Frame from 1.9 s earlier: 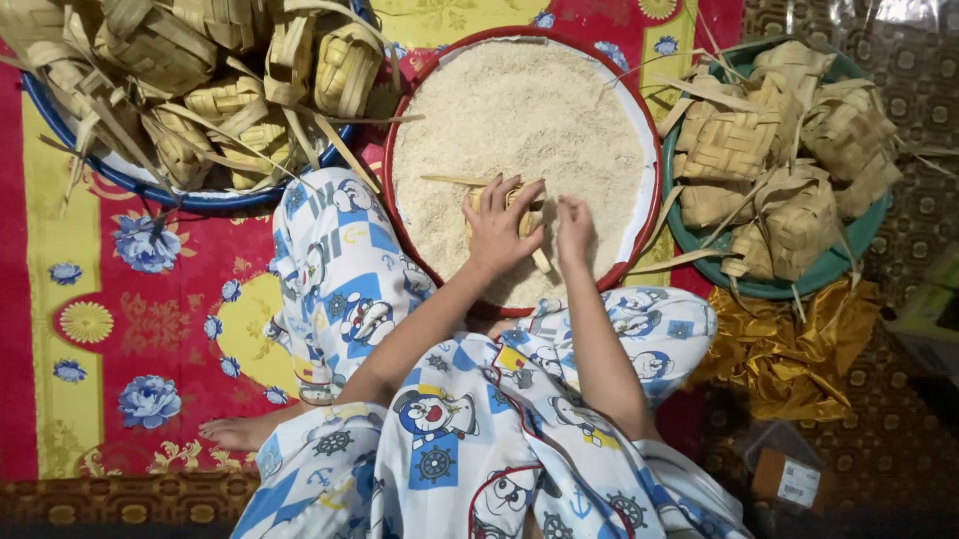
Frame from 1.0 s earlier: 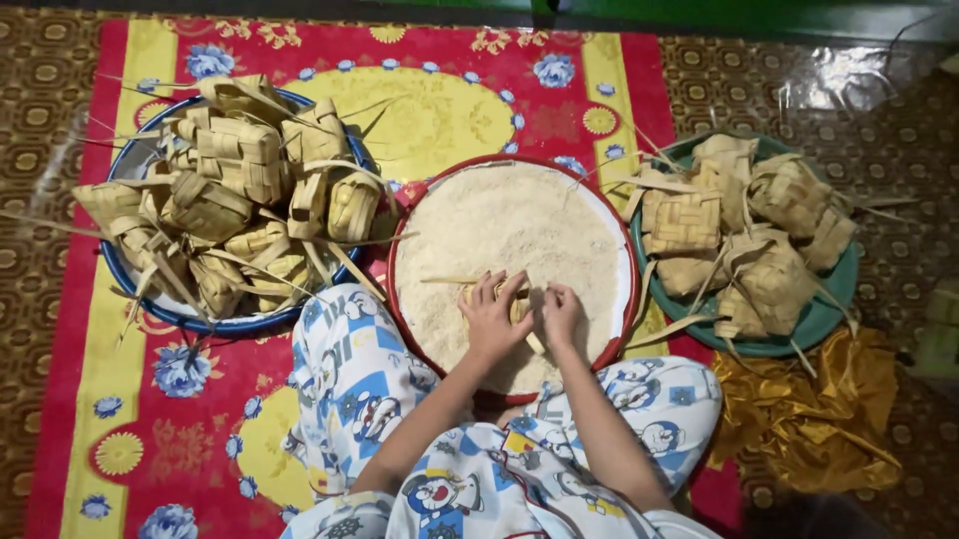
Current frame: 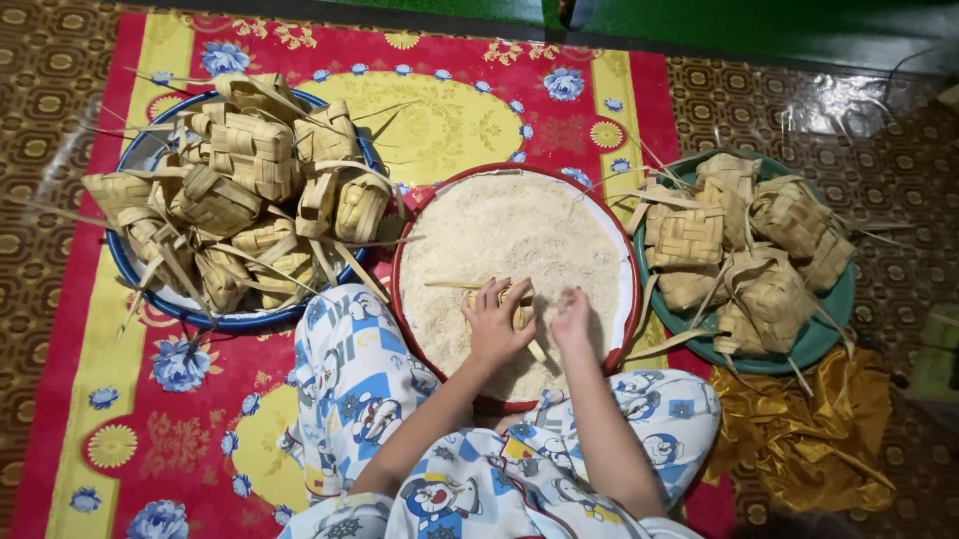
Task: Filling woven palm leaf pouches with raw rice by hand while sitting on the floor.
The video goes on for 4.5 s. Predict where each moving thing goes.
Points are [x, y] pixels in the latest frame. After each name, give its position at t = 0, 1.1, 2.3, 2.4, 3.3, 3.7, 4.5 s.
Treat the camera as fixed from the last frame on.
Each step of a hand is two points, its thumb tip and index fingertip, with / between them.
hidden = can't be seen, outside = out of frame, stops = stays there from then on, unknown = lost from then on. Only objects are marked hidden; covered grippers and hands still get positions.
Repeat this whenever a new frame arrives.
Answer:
right hand: [575, 286]/[562, 287] [564, 273]/[560, 278] [558, 266]/[544, 268] [558, 278]/[548, 274] [565, 283]/[557, 287] [579, 277]/[566, 289] [576, 290]/[562, 292]

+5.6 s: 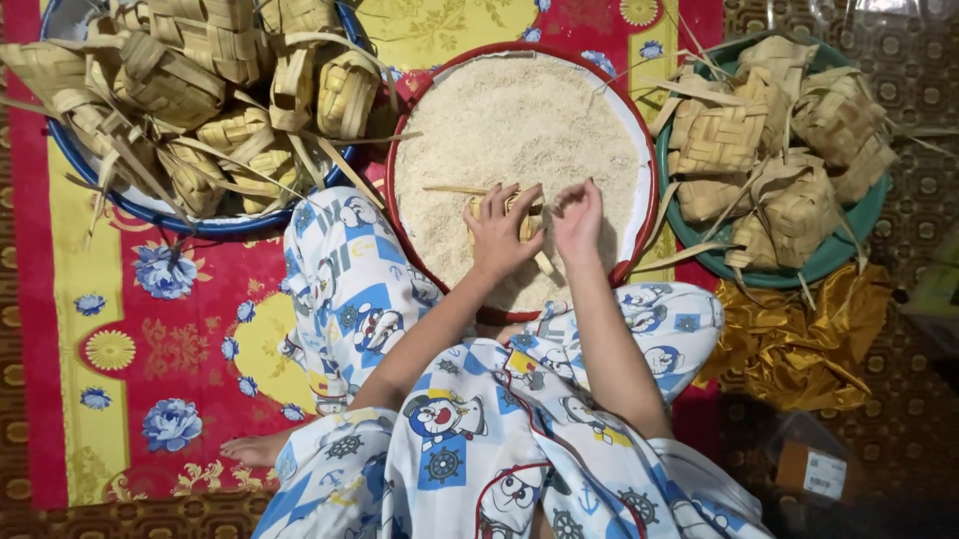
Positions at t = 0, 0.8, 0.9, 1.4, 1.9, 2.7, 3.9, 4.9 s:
right hand: [589, 178]/[576, 192] [585, 195]/[575, 202] [592, 190]/[584, 201] [563, 178]/[548, 192] [586, 200]/[574, 205] [553, 216]/[553, 215] [585, 193]/[577, 197] [588, 181]/[574, 189]

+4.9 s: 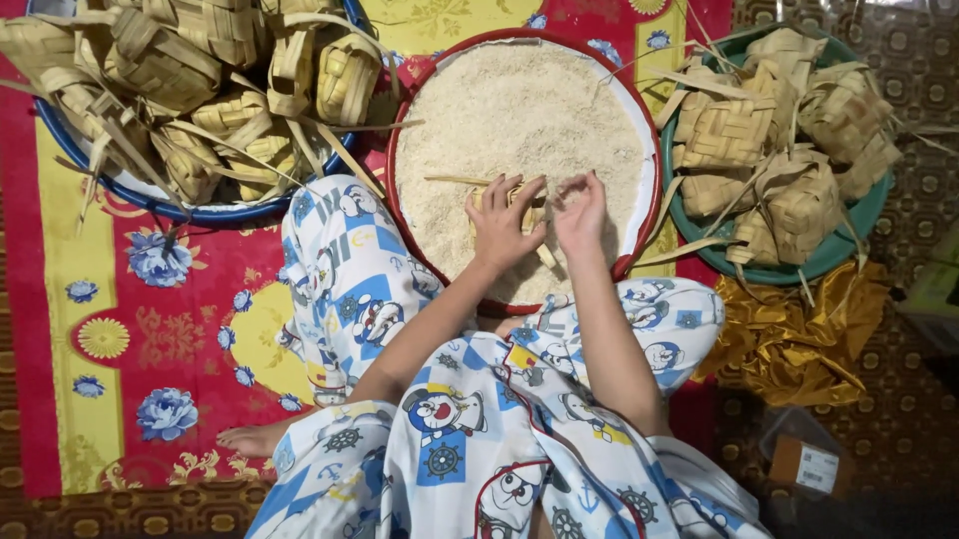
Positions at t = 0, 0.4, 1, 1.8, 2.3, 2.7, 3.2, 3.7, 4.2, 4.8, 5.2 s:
right hand: [590, 173]/[576, 181] [555, 176]/[539, 187] [582, 173]/[564, 182] [599, 185]/[584, 190] [586, 160]/[562, 173] [562, 195]/[561, 201] [545, 164]/[529, 181] [558, 208]/[555, 210] [545, 169]/[532, 182] [580, 195]/[574, 197] [560, 163]/[543, 175]

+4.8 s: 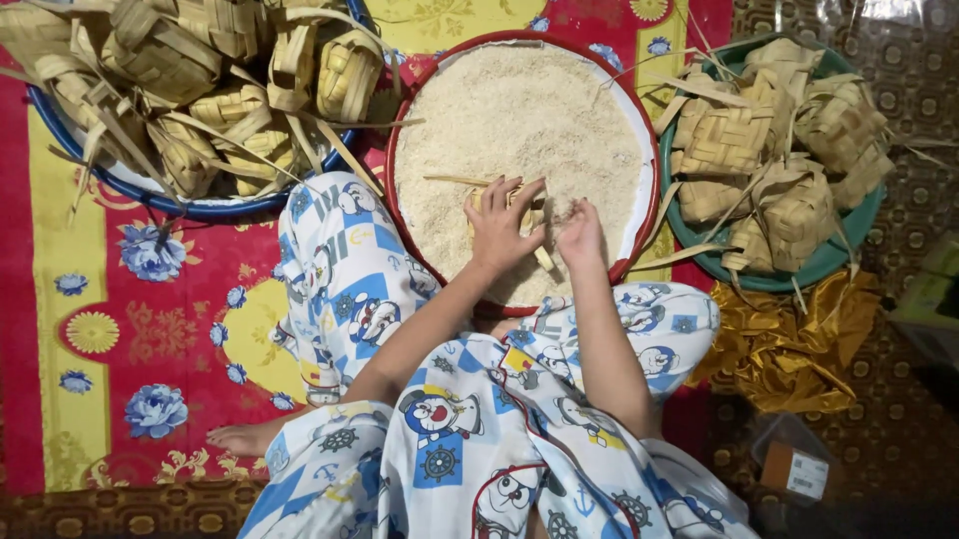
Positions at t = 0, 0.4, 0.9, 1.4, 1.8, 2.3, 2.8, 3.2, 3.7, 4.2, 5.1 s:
right hand: [580, 198]/[574, 200] [562, 166]/[544, 178] [548, 218]/[545, 225] [540, 176]/[531, 187] [558, 195]/[560, 200] [576, 170]/[554, 178] [555, 192]/[568, 173] [561, 183]/[570, 187] [532, 139]/[536, 129] [585, 188]/[585, 177] [578, 189]/[577, 188]

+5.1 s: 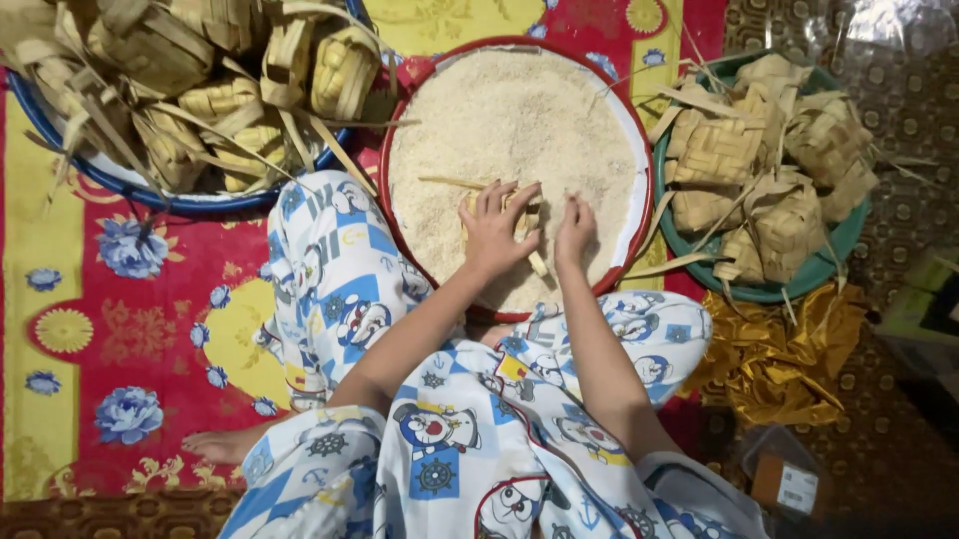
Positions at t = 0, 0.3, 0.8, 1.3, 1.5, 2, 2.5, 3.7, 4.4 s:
right hand: [573, 198]/[571, 198] [609, 199]/[595, 206] [599, 160]/[578, 184] [604, 195]/[593, 199] [596, 167]/[577, 186] [562, 193]/[561, 198] [563, 161]/[541, 177] [562, 195]/[562, 195] [554, 173]/[547, 173]

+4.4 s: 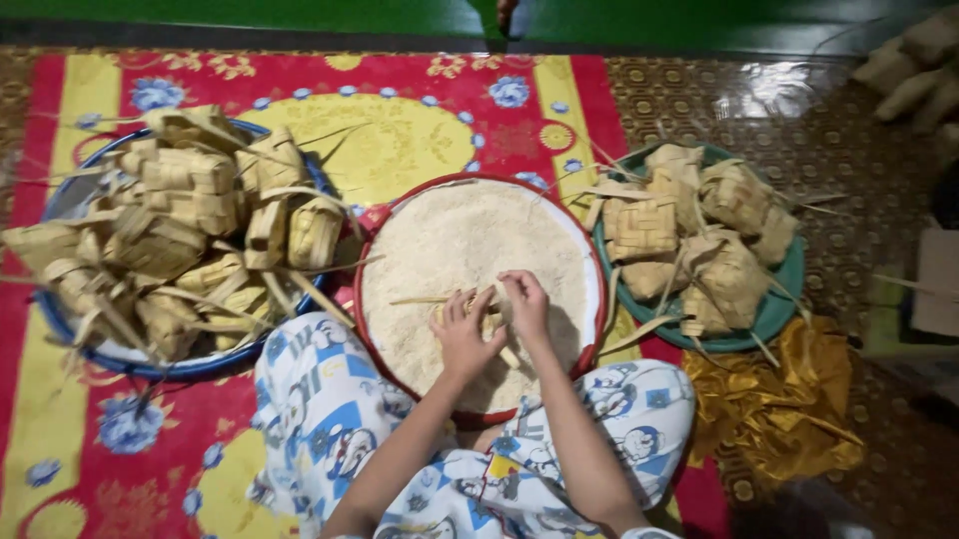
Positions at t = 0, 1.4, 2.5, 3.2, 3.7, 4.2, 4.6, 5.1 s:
right hand: [505, 277]/[500, 277] [539, 272]/[528, 283] [504, 273]/[490, 289] [548, 274]/[538, 281] [527, 285]/[527, 285] [523, 274]/[511, 286] [517, 300]/[517, 297] [510, 279]/[502, 283]

